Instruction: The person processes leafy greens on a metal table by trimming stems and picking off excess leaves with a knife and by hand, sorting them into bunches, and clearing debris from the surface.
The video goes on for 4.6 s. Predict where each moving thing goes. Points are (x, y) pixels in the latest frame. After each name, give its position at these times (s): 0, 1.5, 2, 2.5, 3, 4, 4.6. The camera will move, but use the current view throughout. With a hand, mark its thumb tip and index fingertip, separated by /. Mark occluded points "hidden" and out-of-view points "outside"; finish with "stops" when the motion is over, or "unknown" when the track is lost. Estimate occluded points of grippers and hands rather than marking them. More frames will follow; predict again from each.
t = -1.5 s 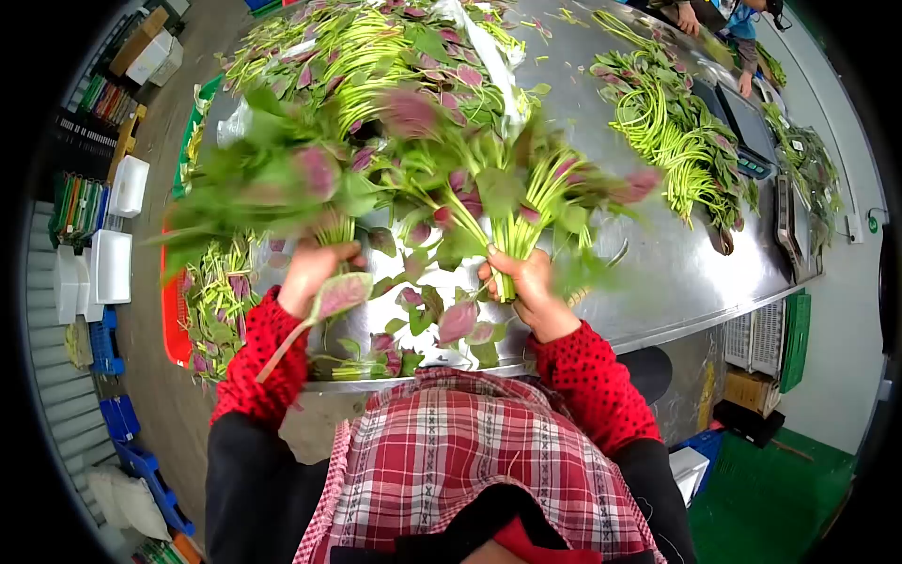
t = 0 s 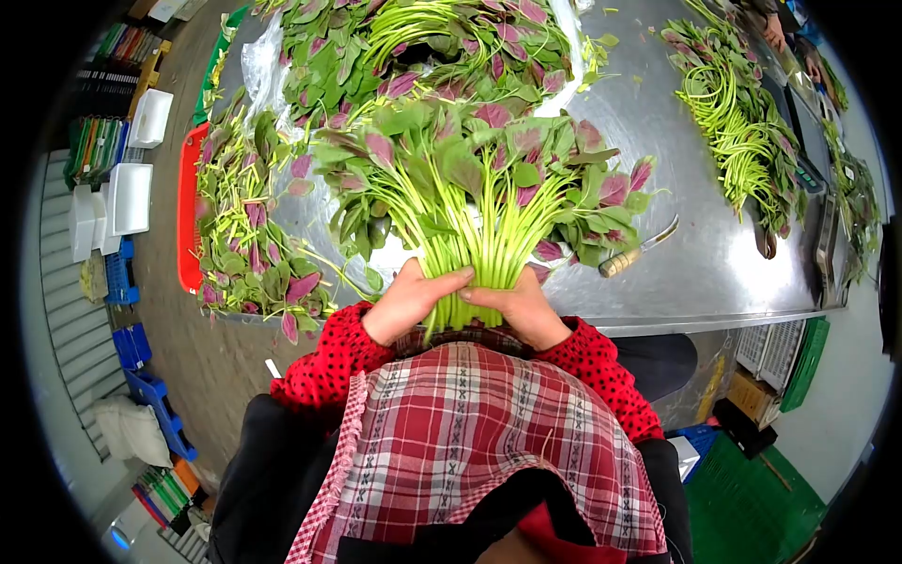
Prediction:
bunch of green and purple amaranth: (472, 204) (578, 150) (503, 185) (500, 200) (504, 203) (505, 196) (670, 4)
left hand: (468, 273)/(476, 257) (358, 123)/(372, 146) (488, 247)/(493, 234) (516, 292)/(517, 255) (443, 247)/(429, 225) (465, 316)/(460, 321) (442, 241)/(435, 221)
right hand: (467, 291)/(464, 260) (562, 206)/(558, 197) (503, 271)/(499, 240) (487, 322)/(479, 281) (482, 304)/(480, 292) (479, 300)/(479, 290) (687, 151)/(687, 88)

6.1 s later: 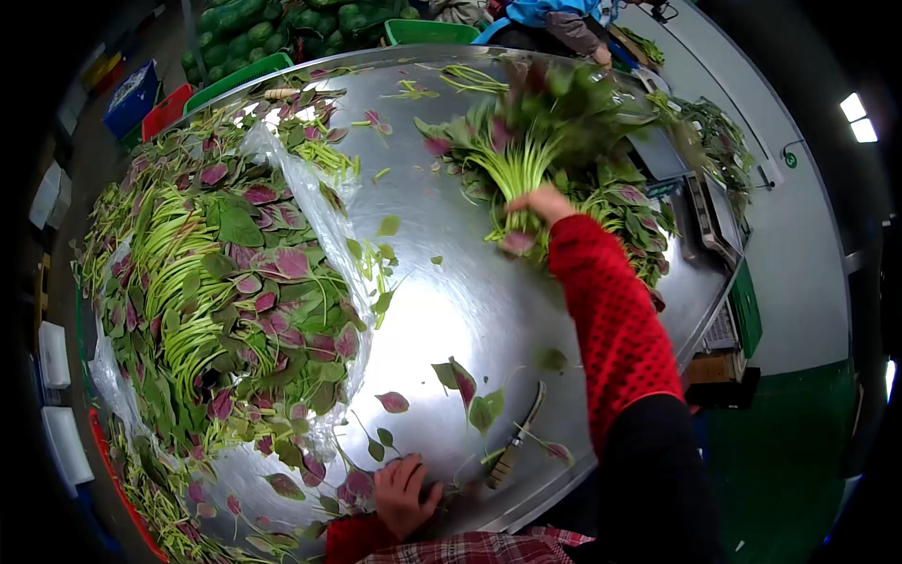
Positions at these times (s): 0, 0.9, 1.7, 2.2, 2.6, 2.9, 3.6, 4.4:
bunch of green and purple amaranth: (533, 141) (513, 173) stops
curved knife with wooden handle: (517, 437) (517, 437) (510, 448) (472, 467) (439, 444) (566, 427) (529, 453) (522, 460)
left hand: (437, 487)/(423, 471) (435, 486)/(425, 471) (434, 485)/(428, 472) (463, 543)/(472, 535) (571, 461)/(587, 440) (495, 357)/(497, 354) (456, 541)/(451, 521) (251, 455)/(242, 445)
right hand: (508, 206)/(514, 203) (524, 260)/(519, 253) (522, 425)/(535, 406) (476, 487)/(487, 473) (467, 468)/(482, 434) (550, 456)/(560, 444) (517, 479)/(533, 472) (514, 481)/(533, 472)

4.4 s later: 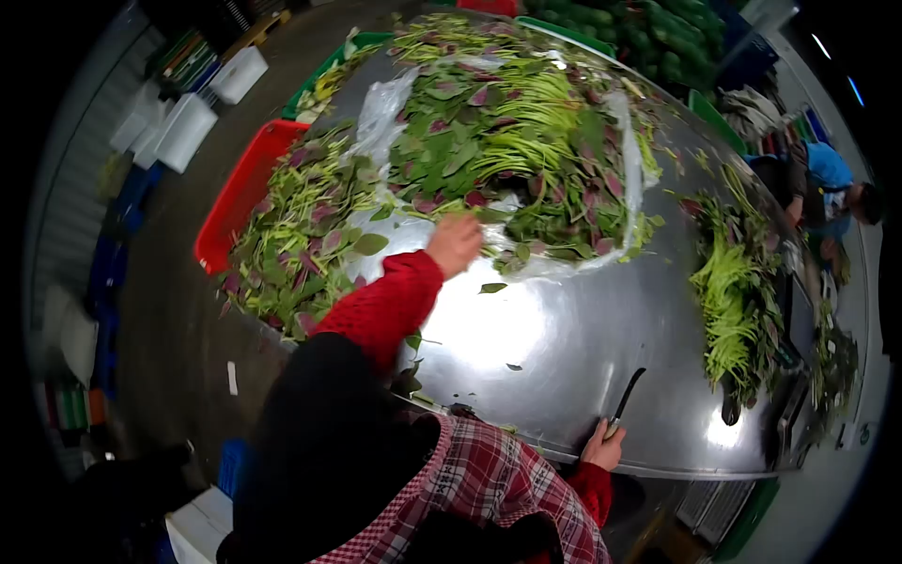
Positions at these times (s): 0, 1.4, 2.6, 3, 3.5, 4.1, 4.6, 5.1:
pile of leaf and stem scraps: (299, 233) (299, 233) (259, 205) (282, 158) (260, 228) stops
small leafy amaranth sprig: hidden (289, 284) (289, 284) (417, 233) (480, 276) (520, 288) stops
left hand: (476, 245)/(480, 233) (430, 312)/(432, 303) (341, 264)/(342, 232) (298, 171)/(301, 156) (486, 313)/(494, 308) (537, 138)/(532, 108) (535, 121)/(549, 84) (533, 121)/(542, 93)
right hand: (606, 420)/(615, 429) (558, 395)/(592, 371) (559, 350)/(553, 365) (555, 355)/(546, 370) (490, 313)/(491, 306) (551, 311)/(554, 310) stops

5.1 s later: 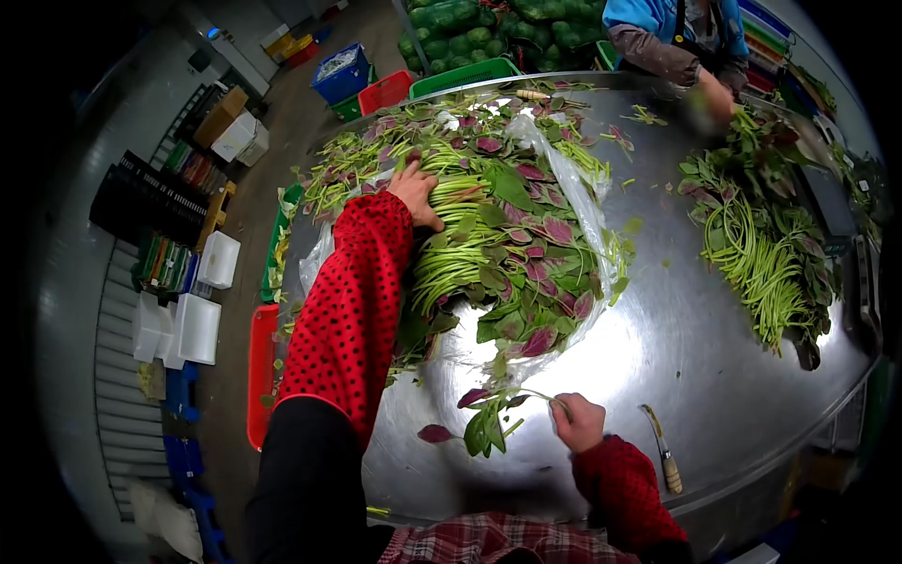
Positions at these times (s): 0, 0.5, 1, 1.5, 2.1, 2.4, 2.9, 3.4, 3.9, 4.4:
bunch of green and purple amaranth: (423, 190) (409, 203) (424, 211) (404, 190) (365, 194) (300, 332) (392, 455) (385, 468) (378, 481) (402, 473)
left hand: (437, 226)/(431, 188) (431, 226)/(420, 206) (446, 233)/(435, 212) (415, 205)/(406, 188) (367, 181)/(359, 170) (310, 354)/(313, 320) (430, 486)/(433, 477) (440, 516)/(443, 508) (393, 483)/(406, 471) (436, 485)/(448, 472)
right hand: (554, 405)/(559, 403) (553, 406)/(559, 403) (554, 406)/(560, 402) (554, 405)/(560, 403) (557, 404)/(560, 402) (580, 384)/(581, 393) (443, 457)/(446, 466) (445, 514)/(433, 491) (485, 465)/(470, 463) (436, 511)/(448, 471)

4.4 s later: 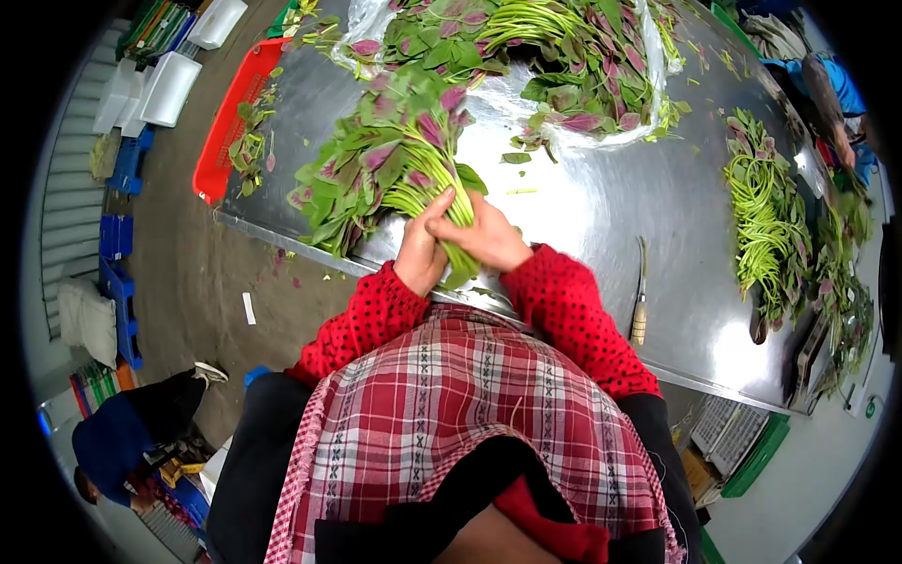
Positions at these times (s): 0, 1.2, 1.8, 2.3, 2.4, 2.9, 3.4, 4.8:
bunch of green and purple amaranth: (409, 172) (427, 183) (393, 175) (373, 187) (361, 195) (337, 188) (570, 201) (398, 126)
curved knife with wooden handle: (640, 293) (640, 293) (596, 261) (432, 118) (429, 136) (448, 112) hidden (679, 236)
left hand: (445, 198)/(456, 195) (462, 221)/(479, 189) (407, 113)/(416, 81) (379, 129)/(375, 113) (373, 131)/(370, 117) (351, 118)/(337, 106) (540, 116)/(536, 103) (424, 81)/(443, 42)
right hand: (439, 224)/(456, 194) (474, 260)/(466, 232) (585, 264)/(608, 258) (430, 159)/(449, 147) (427, 166)/(444, 155) (425, 145)/(442, 138) (658, 261)/(680, 251) (533, 170)/(571, 80)

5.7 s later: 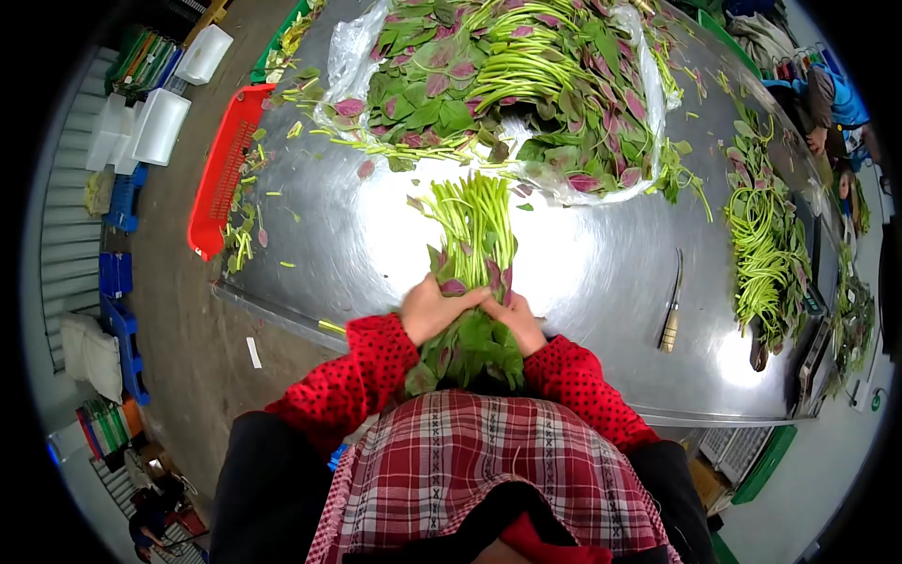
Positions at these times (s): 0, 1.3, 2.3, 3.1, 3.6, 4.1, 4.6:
bunch of green and purple amaranth: (472, 282) (482, 317) (430, 373) (445, 391) (418, 381) (411, 387) (399, 386)
left hand: (475, 293)/(444, 282) (491, 316)/(499, 310) (409, 443)/(446, 388) (417, 452)/(446, 415) (403, 439)/(433, 395) (404, 444)/(435, 408) (392, 434)/(411, 382)
right hand: (480, 298)/(478, 297) (491, 315)/(475, 316) (528, 346)/(518, 366) (510, 310)/(500, 299) (600, 264)/(596, 256) (451, 361)/(453, 353) (447, 392)/(455, 377)

